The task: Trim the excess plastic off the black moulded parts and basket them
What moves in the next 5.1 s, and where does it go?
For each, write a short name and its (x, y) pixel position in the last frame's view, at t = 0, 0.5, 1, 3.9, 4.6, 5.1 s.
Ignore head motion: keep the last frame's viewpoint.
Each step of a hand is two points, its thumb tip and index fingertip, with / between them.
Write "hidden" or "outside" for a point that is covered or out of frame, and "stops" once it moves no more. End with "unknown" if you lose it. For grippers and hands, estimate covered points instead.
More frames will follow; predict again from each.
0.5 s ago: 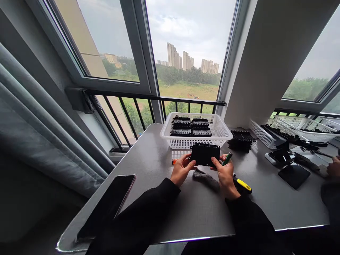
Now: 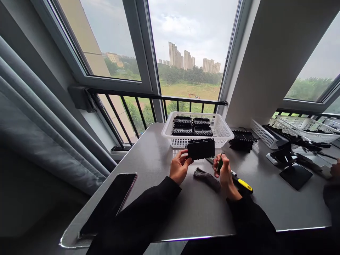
black moulded plastic plate: (201, 149) (209, 155) (209, 156) (201, 157) (195, 157) (192, 155)
green-handled cutter: (219, 165) (205, 172) stops
left hand: (193, 158)/(189, 152) (195, 163)/(195, 157) (196, 165)/(197, 159) (190, 154)/(190, 147) (194, 160)/(185, 153) (192, 158)/(183, 153)
right hand: (222, 154)/(217, 162) (205, 165)/(204, 176) (207, 163)/(206, 173) (277, 152)/(276, 152) (227, 174)/(227, 168) (229, 177)/(229, 171)

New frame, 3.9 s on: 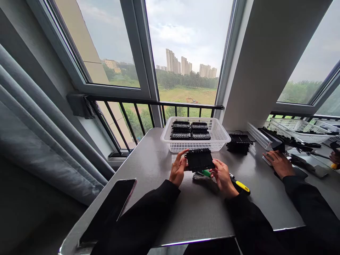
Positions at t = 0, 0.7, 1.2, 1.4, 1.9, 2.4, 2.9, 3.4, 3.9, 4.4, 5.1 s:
black moulded plastic plate: (200, 160) (194, 160) (191, 159) (191, 158) (188, 156) (191, 159) (195, 163) stops
flat file with yellow and black handle: (232, 181) (227, 177) (228, 178) (228, 178) (232, 174) (217, 154) (209, 167) (211, 164) (214, 162) (217, 160) (214, 162)
left hand: (189, 158)/(189, 150) (193, 163)/(184, 156) (191, 161)/(182, 157) (190, 161)/(181, 156) (187, 160)/(177, 155) (189, 161)/(180, 155) (193, 164)/(187, 156) stops
right hand: (271, 153)/(271, 153) (225, 177)/(225, 170) (227, 180)/(227, 173) (227, 179)/(228, 174) (231, 177)/(233, 169) (217, 151)/(215, 157) (205, 161)/(212, 168) (208, 160)/(215, 167) (210, 159)/(218, 166) (214, 156)/(221, 165) (211, 158)/(219, 167)

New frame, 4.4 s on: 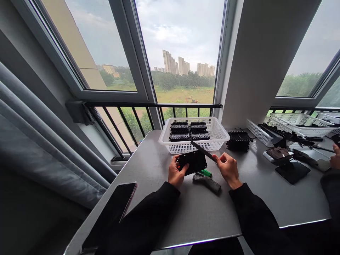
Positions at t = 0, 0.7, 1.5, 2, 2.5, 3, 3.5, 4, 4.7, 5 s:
black moulded plastic plate: (192, 162) (193, 163) (193, 164) (193, 164) (193, 163) (192, 162) (198, 169) (192, 160) (197, 165) (196, 171)
flat file with yellow and black handle: (216, 159) (213, 162) (211, 164) (209, 165) (213, 162) (217, 158) (216, 156) (211, 160) (213, 158) (215, 158)
left hand: (190, 164)/(184, 158) (190, 164)/(183, 157) (190, 164)/(184, 158) (191, 165)/(184, 159) (190, 165)/(183, 159) (190, 164)/(183, 158) (196, 170)/(191, 163) (189, 162)/(182, 158) (194, 165)/(184, 162) (199, 170)/(195, 159)
right hand: (213, 156)/(220, 165) (210, 158)/(219, 166) (210, 159)/(219, 166) (206, 161)/(215, 167) (210, 158)/(219, 166) (215, 155)/(220, 162) (204, 162)/(212, 157) (204, 166)/(205, 161) (207, 162)/(206, 161) (208, 159)/(207, 160)

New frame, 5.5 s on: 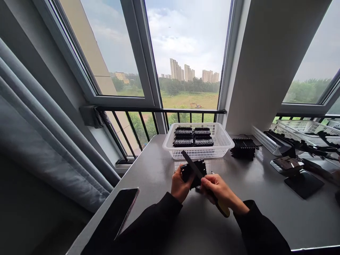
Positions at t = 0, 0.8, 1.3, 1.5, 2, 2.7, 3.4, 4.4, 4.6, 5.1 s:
black moulded plastic plate: (194, 174) (191, 173) (192, 173) (191, 173) (189, 170) (200, 177) (196, 174) stops
flat file with yellow and black handle: (206, 183) (207, 178) (204, 182) (207, 179) (211, 175) (219, 169) (220, 170) (221, 170) (217, 175) (216, 175)
left hand: (196, 172)/(191, 170) (192, 169)/(188, 167) (194, 171)/(189, 167) (193, 170)/(188, 167) (188, 166)/(177, 160) (198, 173)/(196, 171) (195, 169)/(191, 165) (192, 168)/(188, 162) stops
right hand: (201, 177)/(203, 189) (205, 174)/(208, 187) (199, 178)/(203, 192) (203, 174)/(207, 188) (201, 179)/(202, 176) (210, 170)/(211, 172) (216, 166)/(220, 173) (216, 166)/(223, 176) (212, 170)/(220, 177) (211, 171)/(219, 178)

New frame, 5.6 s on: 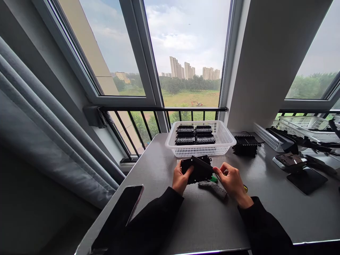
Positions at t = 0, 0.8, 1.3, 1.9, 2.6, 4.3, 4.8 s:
black moulded plastic plate: (197, 170) (195, 168) (203, 170) (201, 176) (199, 172) (193, 170) (198, 172)
flat file with yellow and black handle: (219, 173) (224, 168) (223, 168) (221, 166) (206, 179) (218, 172) (216, 173)
left hand: (194, 165)/(191, 160) (191, 164)/(183, 160) (198, 168)/(193, 166) (203, 172)/(198, 167) (200, 171)/(192, 169) (191, 165)/(181, 159) (194, 165)/(184, 163)
right hand: (214, 168)/(221, 176) (216, 167)/(220, 168) (213, 168)/(213, 168) (218, 163)/(213, 166) (203, 175)/(204, 188) (211, 168)/(212, 175) (206, 172)/(207, 176)

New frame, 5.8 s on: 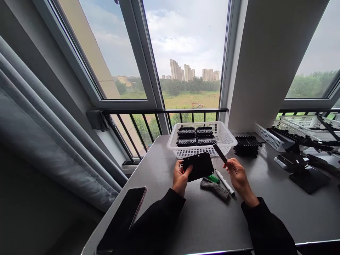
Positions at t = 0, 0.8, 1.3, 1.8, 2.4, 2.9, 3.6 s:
black moulded plastic plate: (198, 166) (202, 171) (202, 170) (199, 169) (196, 169) (196, 167) (203, 151)
flat file with yellow and black handle: (229, 166) (226, 171) (233, 168) (236, 168) (237, 177) (237, 175) (222, 143)
left hand: (193, 165)/(186, 163) (199, 170)/(191, 169) (198, 168)/(190, 166) (195, 167)/(187, 165) (193, 168)/(188, 166) (193, 170)/(189, 169) (190, 149)/(191, 152)
right hand: (228, 162)/(224, 171) (219, 166)/(225, 175) (226, 162)/(230, 170) (231, 161)/(233, 167) (229, 169)/(231, 175) (229, 166)/(231, 173) (213, 141)/(212, 142)

